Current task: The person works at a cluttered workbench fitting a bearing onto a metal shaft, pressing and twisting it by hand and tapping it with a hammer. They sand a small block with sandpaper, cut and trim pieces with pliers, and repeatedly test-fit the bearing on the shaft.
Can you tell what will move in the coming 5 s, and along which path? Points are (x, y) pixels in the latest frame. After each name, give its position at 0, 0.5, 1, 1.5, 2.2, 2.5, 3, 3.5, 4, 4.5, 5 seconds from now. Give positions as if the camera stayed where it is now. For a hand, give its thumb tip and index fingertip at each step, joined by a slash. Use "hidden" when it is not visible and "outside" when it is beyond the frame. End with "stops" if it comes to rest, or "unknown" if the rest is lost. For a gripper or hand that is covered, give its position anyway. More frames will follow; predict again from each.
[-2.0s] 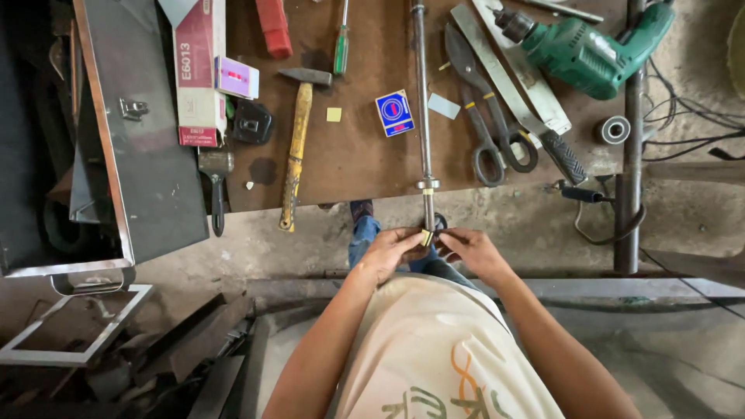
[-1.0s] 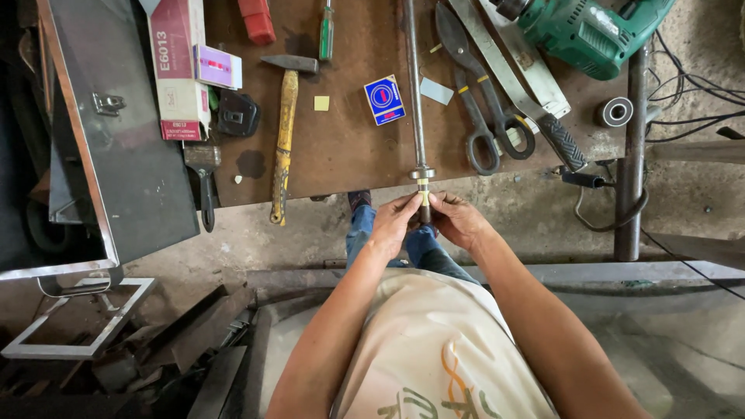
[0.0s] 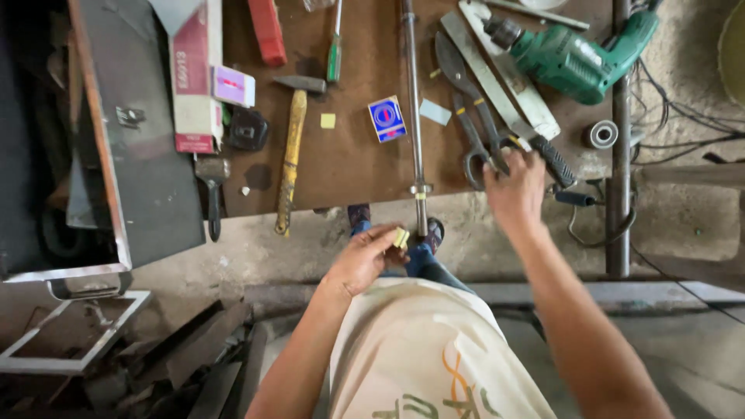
small yellowish metal sleeve: (402, 237) (380, 184) (376, 137) (427, 130) (425, 138) (424, 138) (424, 139) (421, 141) (380, 132) (360, 174) (411, 259)
tin snips with black and yellow handles: (473, 112) (468, 128) (465, 246) (476, 262) (462, 246) (461, 243) (462, 242) (459, 240) (420, 207) (441, 160) (460, 116)
left hand: (390, 234)/(402, 227) (358, 167)/(383, 176) (343, 109)/(385, 133) (395, 95)/(436, 126) (401, 103)/(434, 135) (397, 103)/(434, 133) (400, 105)/(437, 138) (396, 107)/(433, 140) (360, 108)/(390, 128) (349, 141)/(362, 178) (412, 248)/(419, 249)
right hand: (486, 166)/(507, 155) (480, 166)/(487, 157) (505, 297)/(466, 276) (496, 325)/(459, 283) (469, 312)/(455, 275) (470, 308)/(456, 274) (466, 302)/(460, 278) (459, 296)/(462, 284) (428, 252)/(439, 260) (434, 178)/(455, 187) (514, 136)/(549, 122)

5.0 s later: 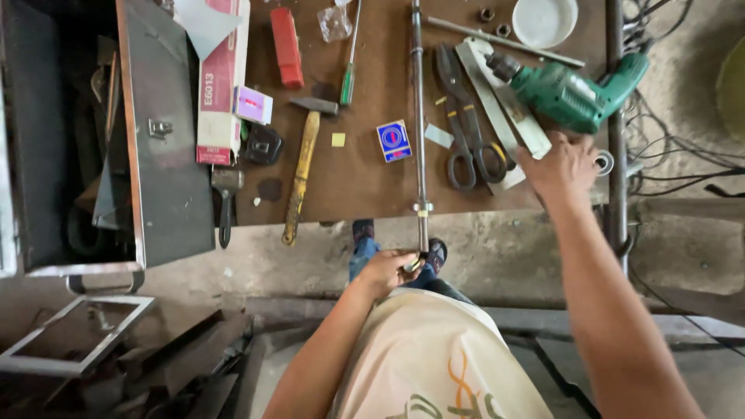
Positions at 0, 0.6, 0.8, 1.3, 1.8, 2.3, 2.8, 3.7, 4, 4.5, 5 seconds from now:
small yellowish metal sleeve: (412, 264) (424, 237) (424, 221) (426, 235) (429, 238) (427, 236) (425, 235) (416, 284) (459, 234) (339, 228) (469, 240)
long flat metal file with black handle: (498, 119) (547, 197) (504, 278) (435, 296) (438, 296) (435, 299) (431, 297) (508, 120) stops
left hand: (413, 254)/(420, 255) (419, 238)/(420, 221) (418, 221)/(423, 220) (417, 226)/(430, 230) (422, 233)/(429, 235) (419, 232)/(429, 233) (420, 232)/(428, 233) (425, 291)/(424, 285) (466, 249)/(461, 221) (350, 236)/(342, 222) (411, 243)/(411, 225)
right hand: (514, 148)/(548, 136) (556, 270)/(561, 274) (501, 337)/(504, 353) (434, 351)/(443, 367) (431, 349)/(442, 371) (434, 351)/(445, 373) (433, 352)/(443, 373) (529, 176)/(546, 172) (498, 219)/(489, 203) (409, 191)/(413, 181) (413, 233)/(415, 225)

